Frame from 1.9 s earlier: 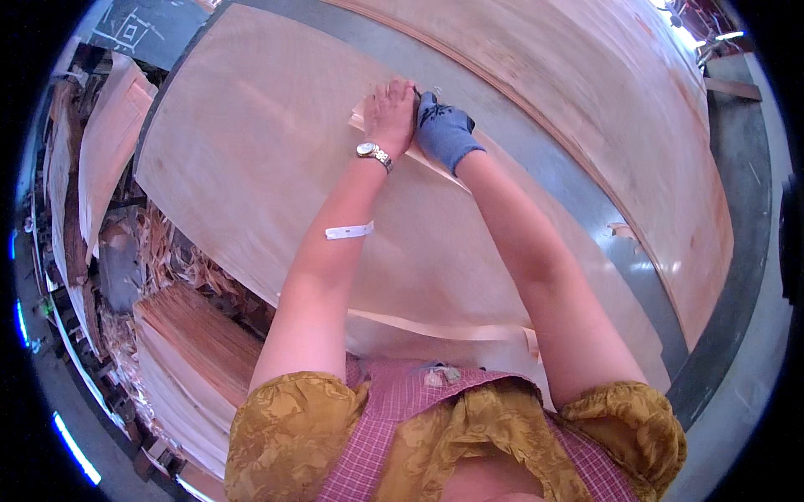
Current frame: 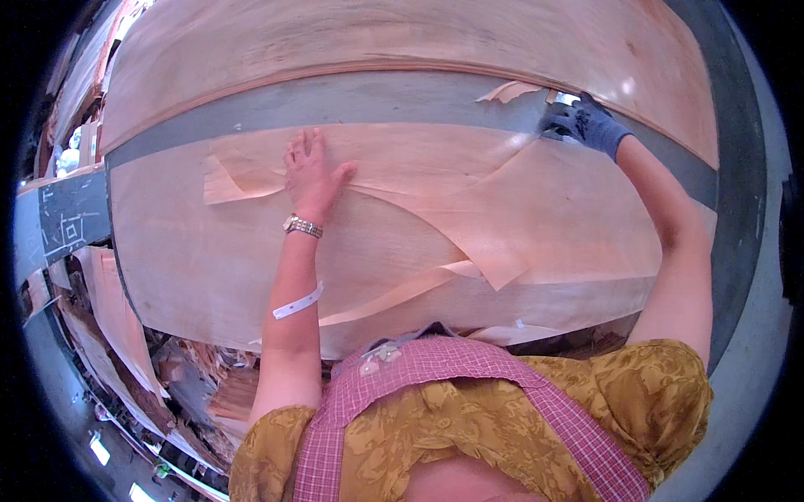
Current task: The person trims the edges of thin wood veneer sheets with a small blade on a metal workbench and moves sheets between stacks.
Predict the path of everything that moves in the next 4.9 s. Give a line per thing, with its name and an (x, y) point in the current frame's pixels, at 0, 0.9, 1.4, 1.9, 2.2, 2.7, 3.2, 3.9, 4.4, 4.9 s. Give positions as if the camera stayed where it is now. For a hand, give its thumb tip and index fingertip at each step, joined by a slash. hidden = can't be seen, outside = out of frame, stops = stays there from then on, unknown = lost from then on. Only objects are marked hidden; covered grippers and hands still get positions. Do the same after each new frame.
small utility knife: (548, 131) (462, 287) (328, 219) (491, 190) (554, 164) (544, 165) (397, 177) (327, 126) (271, 125) (527, 295)
veneer offcut with curled tails: (502, 220) (502, 220) (502, 220) (502, 220) (502, 220) (502, 220) (502, 220) (502, 220) (502, 220) (487, 292)
curved veneer patch: (402, 157) (395, 154) (412, 147) (400, 154) (388, 158) (373, 165) stops
white tape strip: (298, 302) (298, 253) (290, 291) (460, 225) (522, 154) (535, 172) (363, 192) (287, 175) (244, 167) (253, 167)
left hand: (350, 165)/(315, 132) (341, 145)/(323, 141) (347, 137)/(332, 128) (367, 144)/(359, 127) (478, 178)/(486, 155) (504, 182)/(516, 163) (326, 183)/(334, 160) (283, 174)/(259, 155) (262, 176)/(234, 153) (345, 310)/(344, 257)
right hand: (562, 128)/(555, 123) (471, 300)/(461, 289) (320, 261)/(321, 251) (480, 216)/(479, 217) (533, 170)/(532, 174) (542, 177)/(549, 177) (382, 193)/(381, 196) (328, 150)/(327, 149) (274, 145)/(287, 120) (508, 329)/(522, 278)

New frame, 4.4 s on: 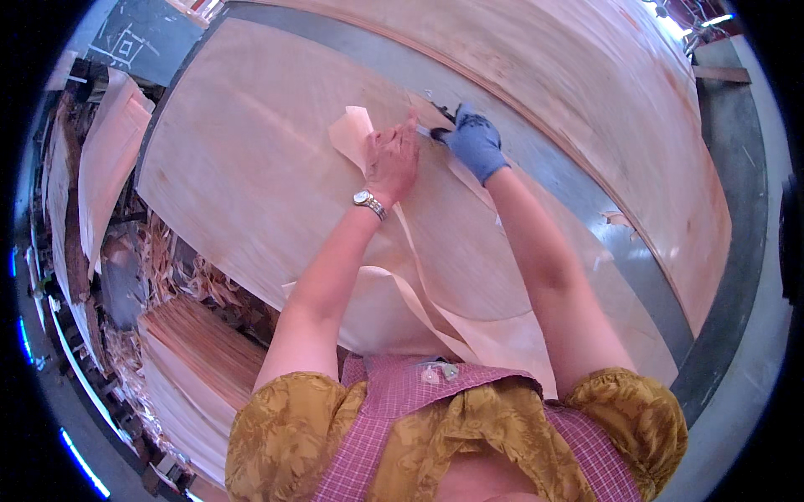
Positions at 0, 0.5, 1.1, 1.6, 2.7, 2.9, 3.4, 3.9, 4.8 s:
small utility knife: (446, 113) (557, 367) (675, 278) (653, 116) (571, 377) (554, 405) (574, 273) (600, 229) (632, 155)
veneer offcut with curled tails: (509, 339) (509, 351) (615, 206) (603, 79) stops
large veneer sheet: (433, 238) (433, 238) (433, 238) (433, 238) (434, 281) (426, 302) (429, 307) (426, 291) (426, 291)
white tape strip: (423, 131) (440, 139) (440, 139) (440, 139) hidden hidden hidden hidden hidden
left hand: (416, 148)/(416, 110) (418, 315)/(452, 268) (465, 111)/(458, 110) outside (275, 182)/(282, 167) (252, 229)/(259, 216) (264, 242)/(270, 232) (483, 69)/(474, 57) (553, 90)/(546, 107)
right hand: (438, 131)/(460, 120) (531, 389)/(559, 353) (673, 283)/(677, 275) (659, 137)/(674, 123) (574, 386)/(582, 379) (559, 400)/(566, 391) (573, 280)/(579, 267) (639, 381)/(643, 379) (623, 162)/(632, 163)

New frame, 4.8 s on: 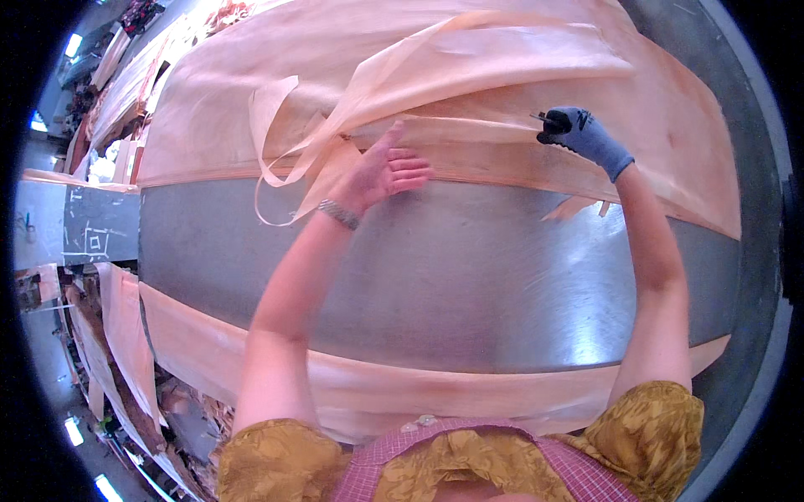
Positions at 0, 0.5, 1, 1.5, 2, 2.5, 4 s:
small utility knife: (548, 120) (637, 196) (659, 183) (666, 168) (673, 176) (663, 179) (677, 208)
large veneer sheet: (446, 100) (508, 98) (403, 40) (355, 49) (359, 45) (350, 53) (347, 81)
left hand: (400, 129)/(412, 147) (409, 109)/(411, 112) (378, 151)/(388, 166) (222, 163)/(229, 164) (216, 138)/(222, 145) (215, 137)/(221, 139) (216, 197)/(219, 198)
right hand: (541, 137)/(554, 129) (636, 181)/(618, 185) (643, 161)/(630, 164) (654, 147)/(646, 161) (659, 163)/(648, 165) (653, 160)/(645, 176) (665, 193)/(663, 203)

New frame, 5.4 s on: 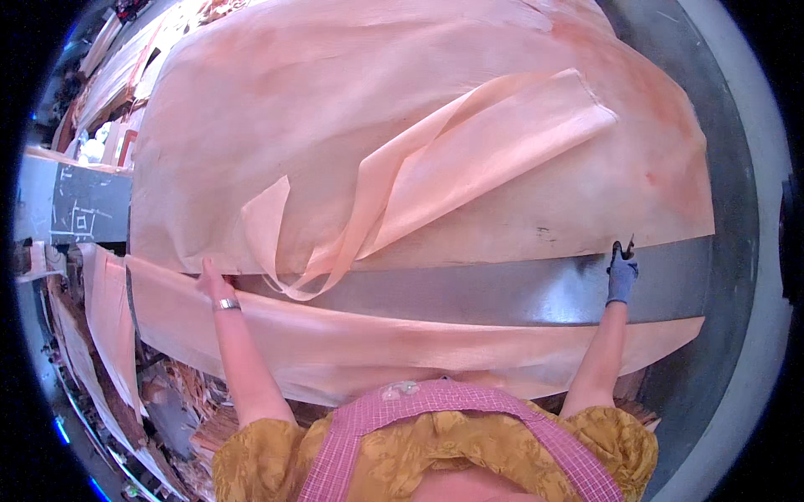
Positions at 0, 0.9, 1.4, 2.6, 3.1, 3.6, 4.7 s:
small utility knife: (629, 248) (540, 134) (470, 220) (524, 261) (432, 238) (318, 238) (316, 223)
veneer offcut with curled tails: (471, 163) (435, 145) (411, 152) (416, 174) (408, 166) stops
large veneer sheet: (421, 113) (423, 66) stops
left hand: (207, 254)/(206, 257) (283, 102)/(283, 93) (358, 238)/(363, 189) (330, 259)/(336, 236) (326, 258)/(300, 230) (309, 246)/(294, 226) (340, 240)/(286, 214)
right hand: (618, 236)/(618, 245) (551, 136)/(547, 114) (484, 213)/(474, 199) (539, 259)/(530, 243) (435, 248)/(435, 236) (337, 249)/(333, 237) (333, 220)/(329, 216)

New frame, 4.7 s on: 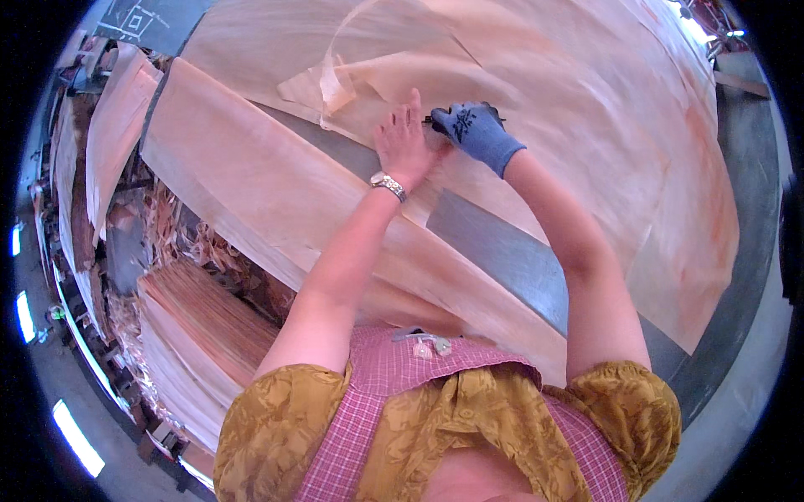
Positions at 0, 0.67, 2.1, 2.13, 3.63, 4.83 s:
small utility knife: (431, 119) (558, 193) (550, 232) (550, 233) (556, 231) (564, 209)
veneer offcut with curled tails: (515, 113) (515, 113) (547, 142) (550, 142) (536, 89) (463, 46)
angular veneer scrap: (423, 203) (423, 203) (423, 203) (423, 203) (343, 56) (300, 38)
left hand: (450, 149)/(416, 92) (509, 192)/(518, 153) (536, 85)/(546, 30) (540, 85)/(550, 30) outside (310, 117)/(292, 84)
right hand: (450, 126)/(447, 121) (571, 202)/(568, 194) (553, 237)/(561, 231) (553, 238)/(561, 231) (556, 236)/(564, 228) (561, 220)/(568, 222)

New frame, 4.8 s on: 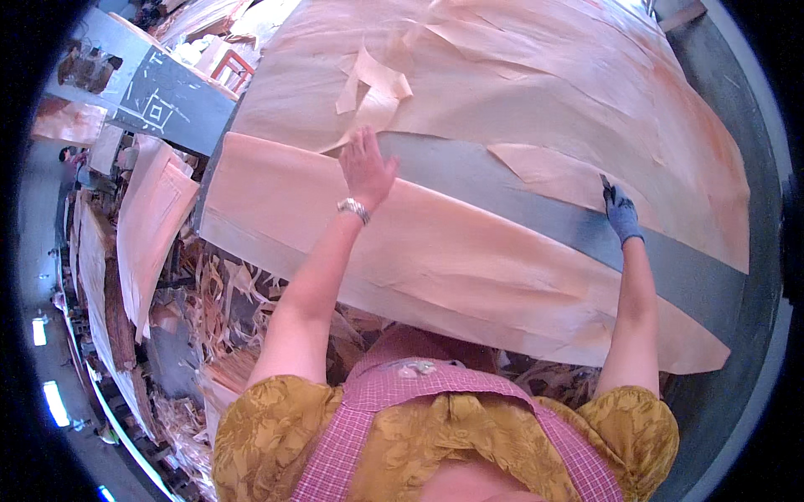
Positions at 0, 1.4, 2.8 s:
small utility knife: (604, 183) (596, 191) (602, 161)
angular veneer scrap: (374, 90) (402, 84) hidden
left hand: (396, 157)/(374, 130) (403, 94)/(399, 91) (184, 151)/(182, 153)
right hand: (607, 192)/(612, 193) (601, 201)/(606, 196) (601, 175)/(601, 179)

